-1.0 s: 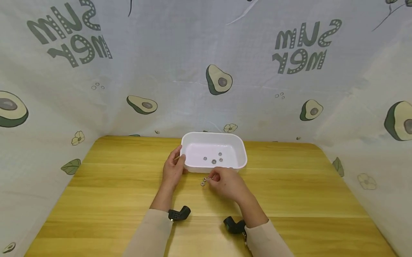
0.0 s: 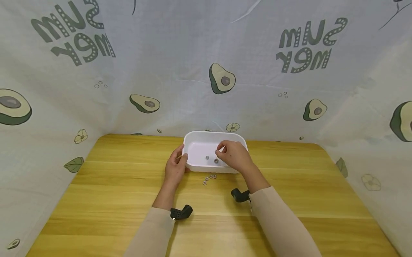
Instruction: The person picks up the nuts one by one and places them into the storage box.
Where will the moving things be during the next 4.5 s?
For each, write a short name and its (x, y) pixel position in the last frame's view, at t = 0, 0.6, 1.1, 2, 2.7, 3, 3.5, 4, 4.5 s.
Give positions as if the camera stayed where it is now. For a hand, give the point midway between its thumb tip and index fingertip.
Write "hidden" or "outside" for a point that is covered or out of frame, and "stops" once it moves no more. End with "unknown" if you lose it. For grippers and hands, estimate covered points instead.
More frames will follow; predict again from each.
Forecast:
right hand: (224, 153) (223, 152) (224, 152) (220, 150) (217, 167) (217, 177) (214, 186) stops

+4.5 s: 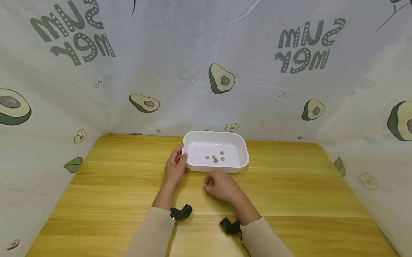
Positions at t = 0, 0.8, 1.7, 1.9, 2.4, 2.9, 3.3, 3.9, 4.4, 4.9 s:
small silver hex nut: (205, 185) hidden (210, 174) (213, 172) (214, 166) (216, 155) (220, 146) (221, 148) (219, 155) (219, 155)
right hand: (213, 188) (214, 187) (218, 178) (220, 176) (222, 170) (224, 156) (228, 148) (228, 150) (227, 148) (229, 145)

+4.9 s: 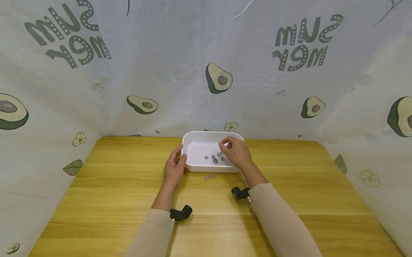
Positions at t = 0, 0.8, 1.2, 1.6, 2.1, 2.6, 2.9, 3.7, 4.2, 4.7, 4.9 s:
small silver hex nut: (206, 178) (206, 178) (206, 178) (206, 178) (206, 178) (207, 181) (207, 181) (207, 182) (208, 177) (211, 171) (211, 170)
right hand: (228, 145) (222, 155) (217, 170) (213, 178) (212, 182) (213, 184) (214, 185) (214, 186) (215, 181) (218, 176) (219, 175)

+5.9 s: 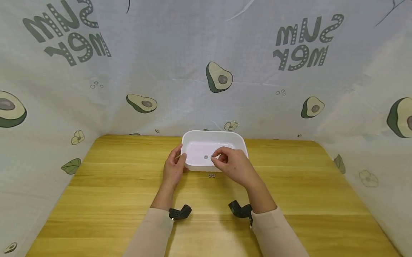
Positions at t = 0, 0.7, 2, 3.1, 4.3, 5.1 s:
right hand: (220, 162) (218, 161) (215, 160) (217, 144) (220, 183) (223, 184)

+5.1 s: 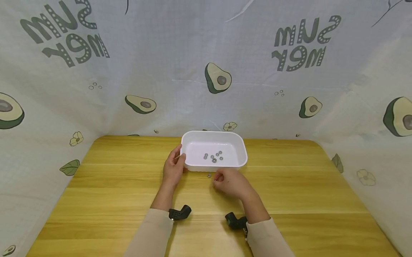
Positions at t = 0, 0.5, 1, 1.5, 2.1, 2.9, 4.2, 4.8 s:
small silver hex nut: (214, 181) (217, 169) (216, 153) (213, 151) (212, 149) (212, 153) stops
right hand: (222, 184) (225, 172) (223, 156) (221, 152) (219, 150) (218, 148) (214, 184) (216, 186)

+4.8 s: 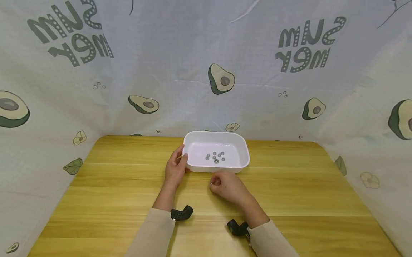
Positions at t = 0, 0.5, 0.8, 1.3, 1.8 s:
small silver hex nut: (210, 183) (217, 172) (218, 163) (213, 155) (211, 159)
right hand: (218, 187) (224, 176) (226, 166) (221, 156) (220, 159)

